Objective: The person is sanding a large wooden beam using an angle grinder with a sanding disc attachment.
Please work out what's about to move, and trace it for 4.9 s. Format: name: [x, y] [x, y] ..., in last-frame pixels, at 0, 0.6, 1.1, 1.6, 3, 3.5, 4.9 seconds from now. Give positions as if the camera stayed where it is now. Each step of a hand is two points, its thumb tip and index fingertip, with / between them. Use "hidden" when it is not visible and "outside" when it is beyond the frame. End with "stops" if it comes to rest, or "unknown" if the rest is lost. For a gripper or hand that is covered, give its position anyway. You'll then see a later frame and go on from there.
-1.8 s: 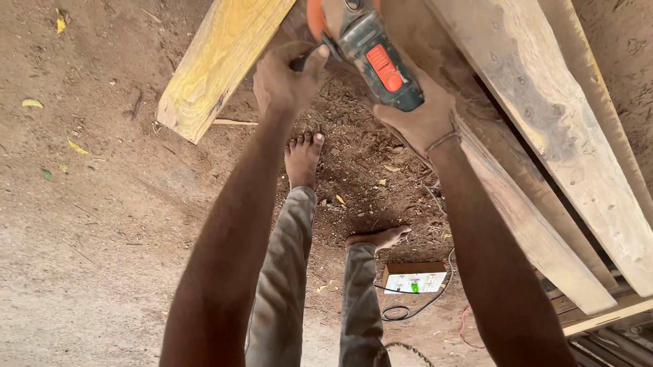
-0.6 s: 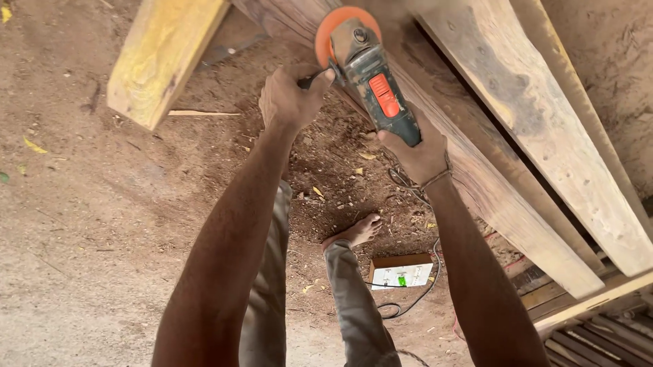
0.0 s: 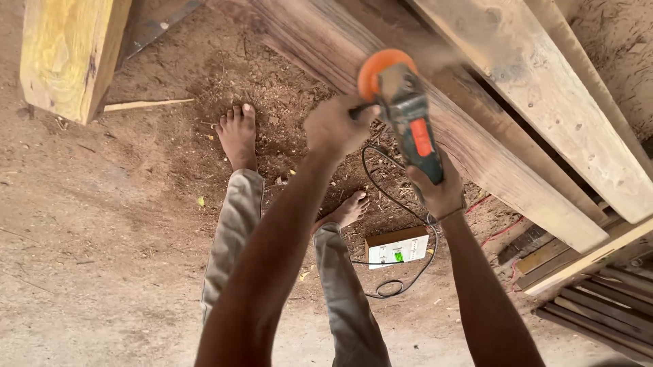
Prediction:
angle grinder with orange sanding disc: [407, 110] [225, 25] [230, 47] [309, 105] [364, 129] [320, 97] [458, 202]
left hand: [375, 109]/[370, 108] [185, 40]/[184, 38] [193, 60]/[191, 62] [274, 114]/[266, 113] [331, 132]/[321, 129] [282, 98]/[276, 96] [443, 196]/[434, 194]
right hand: [408, 170]/[423, 149] [262, 103]/[281, 60] [259, 118]/[280, 77] [325, 166]/[342, 137] [366, 187]/[387, 161] [322, 166]/[344, 140] [433, 246]/[439, 240]

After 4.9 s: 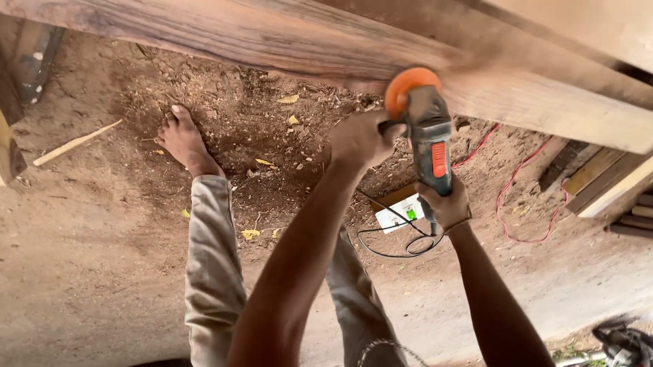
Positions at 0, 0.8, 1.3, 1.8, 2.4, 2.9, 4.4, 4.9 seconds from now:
angle grinder with orange sanding disc: [428, 129] [316, 118] [416, 134] [472, 160] [164, 61] [332, 93] [292, 123] [416, 144]
left hand: [397, 128]/[392, 128] [274, 130]/[275, 127] [389, 140]/[382, 139] [454, 155]/[439, 153] [129, 77]/[133, 75] [294, 101]/[290, 101] [257, 140]/[255, 138] [388, 150]/[379, 152]
right hand: [416, 189]/[425, 181] [332, 180]/[350, 155] [421, 190]/[435, 174] [446, 207]/[455, 198] [220, 139]/[244, 92] [350, 156]/[366, 121] [329, 180]/[344, 137] [433, 194]/[446, 166]

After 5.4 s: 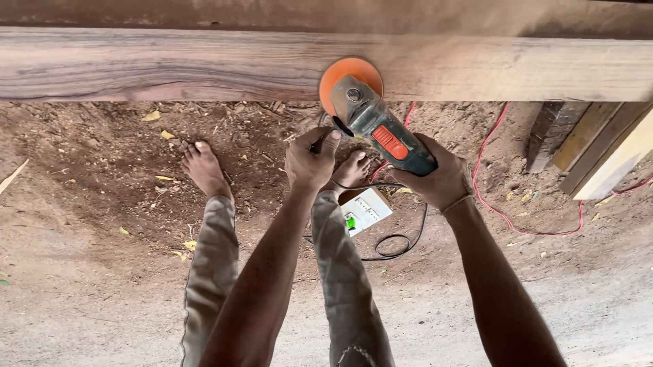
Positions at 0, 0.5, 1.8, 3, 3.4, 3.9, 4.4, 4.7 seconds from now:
angle grinder with orange sanding disc: [369, 117] [438, 141] [447, 138] [329, 106] [266, 108] [469, 120] [455, 128] [436, 146]
left hand: [337, 132]/[335, 134] [403, 151]/[399, 150] [406, 137]/[395, 140] [291, 104]/[279, 107] [218, 114]/[214, 127] [455, 109]/[426, 106] [444, 123]/[420, 118] [435, 145]/[419, 137]
right hand: [393, 174]/[408, 137] [453, 200]/[475, 165] [449, 206]/[465, 183] [331, 185]/[347, 158] [295, 192]/[313, 153] [438, 177]/[447, 164] [430, 186]/[434, 171] [407, 198]/[424, 182]

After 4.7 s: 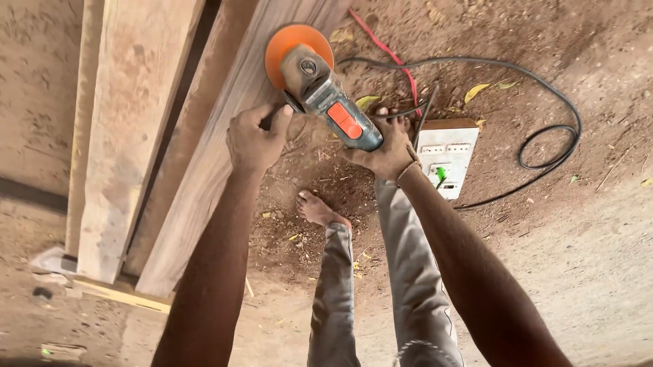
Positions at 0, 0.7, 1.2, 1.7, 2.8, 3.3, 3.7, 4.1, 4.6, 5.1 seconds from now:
angle grinder with orange sanding disc: [322, 95] [236, 169] [183, 180] [171, 180] [285, 111] outside outside [349, 8] [301, 38] [284, 92]
left hand: [290, 107]/[282, 107] [203, 188]/[204, 188] [154, 203]/[161, 203] [132, 202]/[142, 204] [245, 131]/[242, 132] outside [301, 12]/[293, 20] [301, 19]/[288, 32] [257, 52]/[252, 58] [247, 109]/[248, 105]
right hand: [346, 157]/[364, 127] [270, 216]/[283, 184] [222, 223]/[243, 194] [212, 222]/[224, 192] [312, 177]/[334, 152] [351, 73]/[373, 51] [364, 91]/[386, 68] [363, 100]/[380, 80] [322, 120]/[341, 106] [313, 159]/[330, 139]

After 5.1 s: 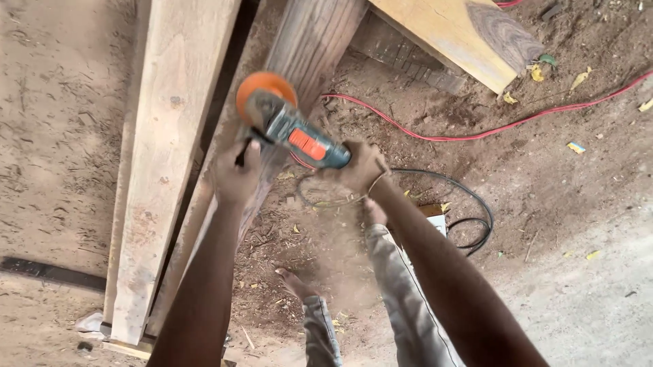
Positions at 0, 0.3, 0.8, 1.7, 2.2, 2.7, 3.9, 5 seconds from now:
angle grinder with orange sanding disc: [285, 122] [341, 80] [338, 102] [378, 131] [356, 110] [325, 102] [352, 136] [379, 152]
left hand: [255, 143]/[256, 139] [308, 94]/[300, 97] [304, 117]/[298, 121] [343, 147]/[335, 152] [321, 119]/[308, 118] [283, 111]/[277, 122] [318, 140]/[307, 138] [347, 155]/[335, 152]
right hand: [320, 177]/[334, 157] [362, 146]/[379, 134] [362, 165]/[372, 150] [390, 194]/[405, 172] [371, 169]/[384, 157] [344, 163]/[361, 155] [365, 193]/[376, 179] [386, 211]/[400, 194]

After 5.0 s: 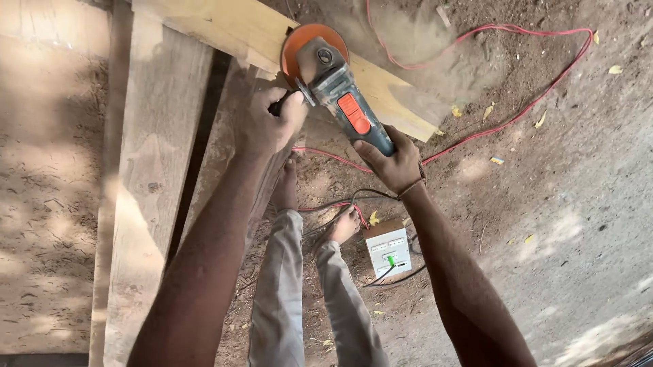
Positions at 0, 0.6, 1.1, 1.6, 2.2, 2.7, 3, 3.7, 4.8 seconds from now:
angle grinder with orange sanding disc: [335, 86] [457, 136] [354, 121] [176, 79] [342, 112] [324, 113] [215, 85] [432, 144] [395, 79]
left hand: [300, 95]/[291, 98] [434, 135]/[414, 143] [321, 115]/[306, 112] [135, 85]/[134, 90] [304, 114]/[296, 112] [280, 117]/[275, 115] [182, 107]/[189, 107] [401, 145]/[386, 144] [361, 87]/[349, 91]
right hand: [357, 146]/[374, 128] [454, 194]/[456, 183] [348, 178]/[351, 167] [215, 153]/[242, 140] [354, 174]/[375, 164] [334, 175]/[351, 157] [268, 155]/[295, 132] [428, 198]/[437, 191] [410, 144]/[425, 134]

